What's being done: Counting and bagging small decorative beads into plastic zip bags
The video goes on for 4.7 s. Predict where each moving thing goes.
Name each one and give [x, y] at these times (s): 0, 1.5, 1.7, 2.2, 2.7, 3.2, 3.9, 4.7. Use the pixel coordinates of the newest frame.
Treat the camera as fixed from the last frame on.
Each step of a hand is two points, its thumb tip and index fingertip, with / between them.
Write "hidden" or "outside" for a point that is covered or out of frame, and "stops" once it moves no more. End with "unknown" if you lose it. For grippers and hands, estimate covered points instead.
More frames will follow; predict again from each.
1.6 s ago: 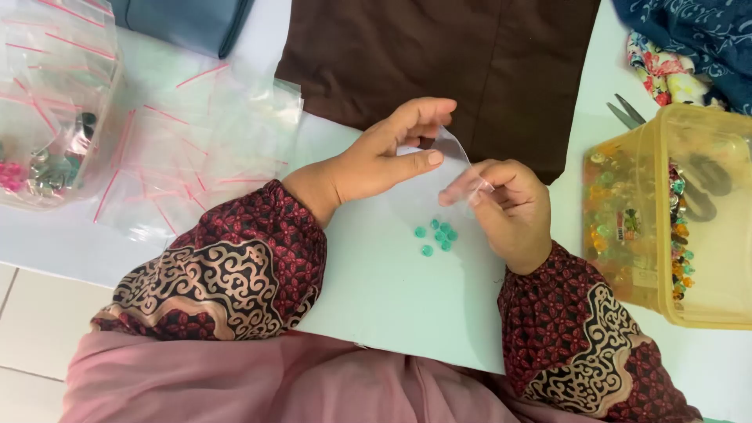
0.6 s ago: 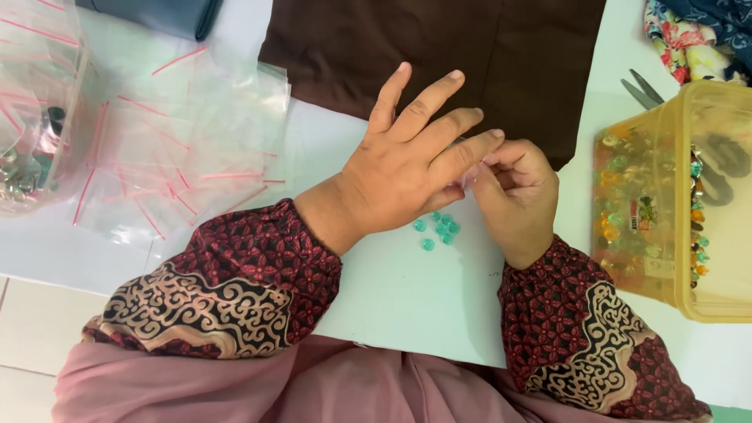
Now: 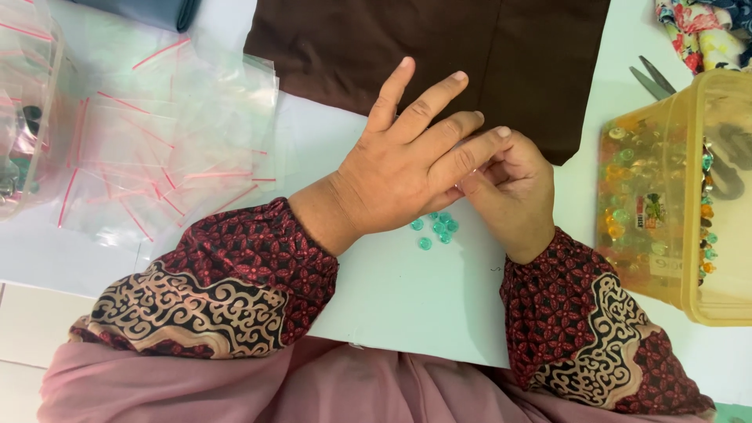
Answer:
small clear zip bag with red seal: hidden [417, 96] [427, 106] [440, 149] [441, 164] [453, 187] [253, 1] [537, 213]
teal bead: [444, 237] [444, 237] [444, 237] [444, 237] [444, 237] [444, 237] [444, 237] [633, 253]
teal bead: [451, 226] [451, 226] [451, 226] [455, 224] [488, 200] [497, 197] [270, 22] hidden
left hand: [480, 156]/[503, 128] [440, 122]/[428, 54] [448, 137]/[439, 69] [453, 179]/[470, 111] [454, 193]/[478, 128] [459, 217]/[490, 153] outside [528, 282]/[602, 208]
right hand: [460, 165]/[469, 159] [460, 217]/[460, 191] [450, 250]/[442, 211] [448, 236]/[442, 214] [481, 202]/[481, 187] [489, 195]/[501, 186] [458, 262]/[455, 222] [626, 243]/[649, 245]

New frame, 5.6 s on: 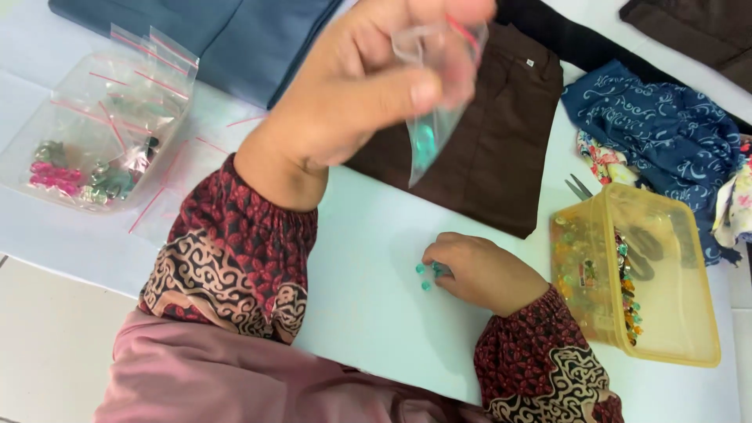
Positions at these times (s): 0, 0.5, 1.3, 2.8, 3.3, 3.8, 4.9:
small clear zip bag with red seal: [435, 94] [475, 176] [464, 136] [459, 130] [495, 219] [455, 108] [507, 203]
teal bead: [441, 273] [487, 262] [558, 237] hidden hidden hidden hidden
left hand: [437, 94]/[482, 12] [474, 212]/[512, 165] [470, 170]/[502, 108] [469, 122]/[506, 90] [490, 248]/[518, 230] [468, 92]/[485, 56] [506, 239]/[549, 196]
right hand: [442, 280]/[428, 272] [485, 265]/[484, 262] [559, 233]/[575, 226] [436, 268]/[444, 273] [512, 225]/[520, 217] [430, 292]/[442, 278] [558, 225]/[566, 220]

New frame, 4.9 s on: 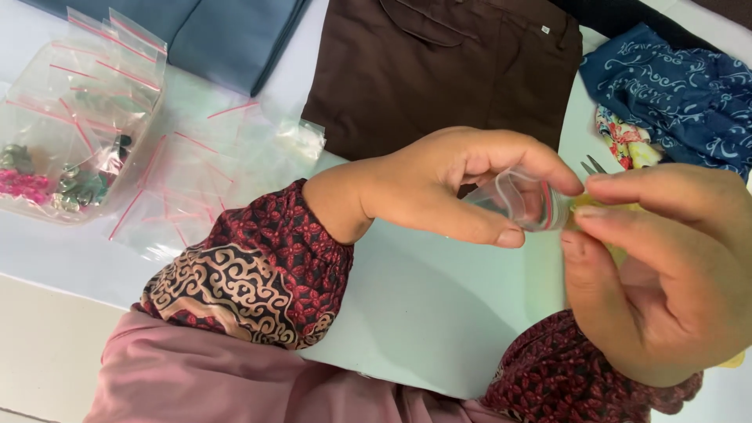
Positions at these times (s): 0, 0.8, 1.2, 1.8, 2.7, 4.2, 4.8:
small clear zip bag with red seal: [519, 200] [568, 144] [566, 136] [518, 157] [529, 141] [571, 104] [514, 142]
left hand: [518, 243]/[572, 191] [495, 194]/[545, 128] [504, 193]/[544, 137] [528, 122]/[535, 129] [524, 105]/[518, 113] [522, 142]/[544, 122] [518, 110]/[533, 118]
right hand: [581, 225]/[591, 220] [619, 154]/[626, 158] [626, 127]/[645, 129] [576, 142]/[611, 129] [587, 137]/[595, 146] [553, 164]/[553, 143] [547, 156]/[547, 147]

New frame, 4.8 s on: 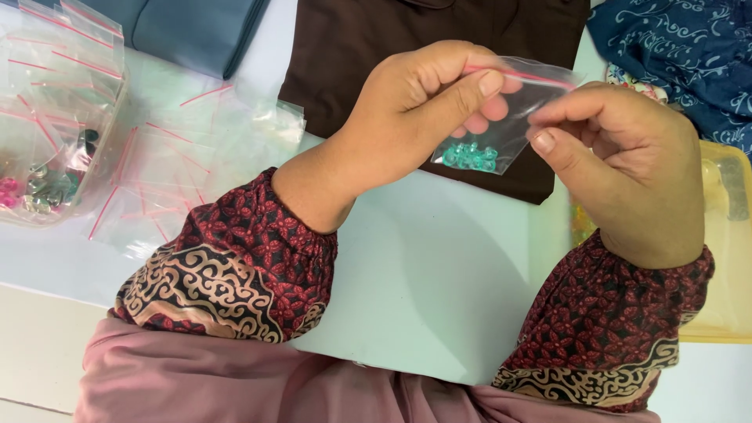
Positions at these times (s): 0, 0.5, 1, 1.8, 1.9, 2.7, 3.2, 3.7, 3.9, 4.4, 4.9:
small clear zip bag with red seal: [499, 115] [508, 129] [501, 174] [74, 150] [58, 163] [58, 163] [58, 163] [58, 163] hidden hidden hidden
left hand: [495, 77]/[516, 86] [493, 102]/[528, 101] [419, 195]/[454, 175] [63, 256]/[18, 224] [84, 252]/[42, 218] [288, 347]/[272, 312] [452, 411]/[467, 389] outside [715, 214]/[745, 218] [718, 231]/[701, 226] [726, 231]/[717, 223]
right hand: [537, 128]/[537, 119] [559, 113]/[558, 110] [549, 163]/[539, 179] [30, 145]/[29, 115] [31, 199]/[28, 178] [276, 324]/[294, 320] [495, 409]/[491, 398] [723, 221]/[674, 200] [706, 213]/[681, 207] [676, 241]/[683, 256] [677, 222]/[664, 227]

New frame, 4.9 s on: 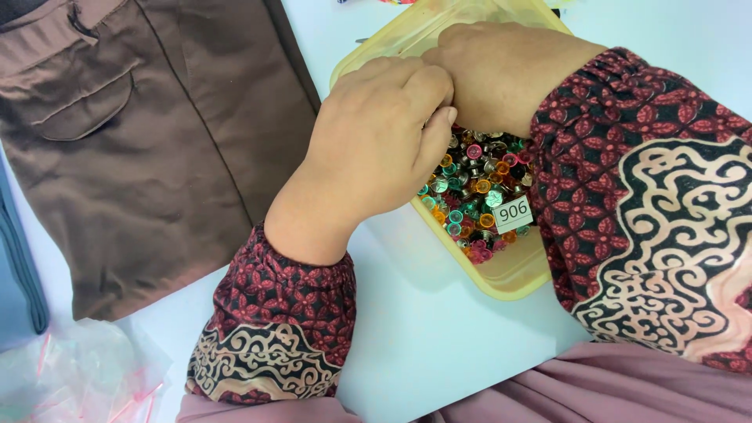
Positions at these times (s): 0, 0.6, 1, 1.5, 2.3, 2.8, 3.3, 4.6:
left hand: [444, 113]/[430, 111] [452, 107]/[439, 108] [457, 103]/[439, 108] [456, 105]/[448, 104] [434, 114]/[448, 114] [435, 113]/[446, 117] [419, 112]/[451, 88] [414, 114]/[448, 86]
right hand: [452, 100]/[454, 108] [463, 100]/[472, 113] [453, 101]/[456, 111] [468, 101]/[465, 116] [462, 121]/[482, 121] [472, 118]/[471, 128] [485, 83]/[468, 99] [498, 145]/[486, 150]

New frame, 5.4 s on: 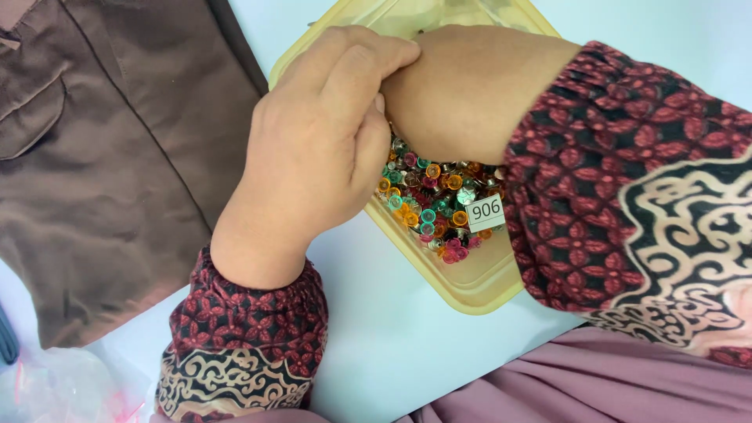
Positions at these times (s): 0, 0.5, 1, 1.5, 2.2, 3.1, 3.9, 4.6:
left hand: [357, 102]/[406, 50] [370, 118]/[407, 77] [354, 113]/[385, 86] [358, 115]/[371, 102] [362, 108]/[381, 98] [370, 115]/[393, 67] [380, 111]/[380, 102] [372, 103]/[384, 101]
right hand: [504, 159]/[473, 178] [480, 142]/[438, 161] [519, 174]/[505, 204] [485, 156]/[480, 174] [429, 134]/[420, 133] [408, 100]/[411, 82] [465, 115]/[466, 113] [476, 132]/[467, 145]

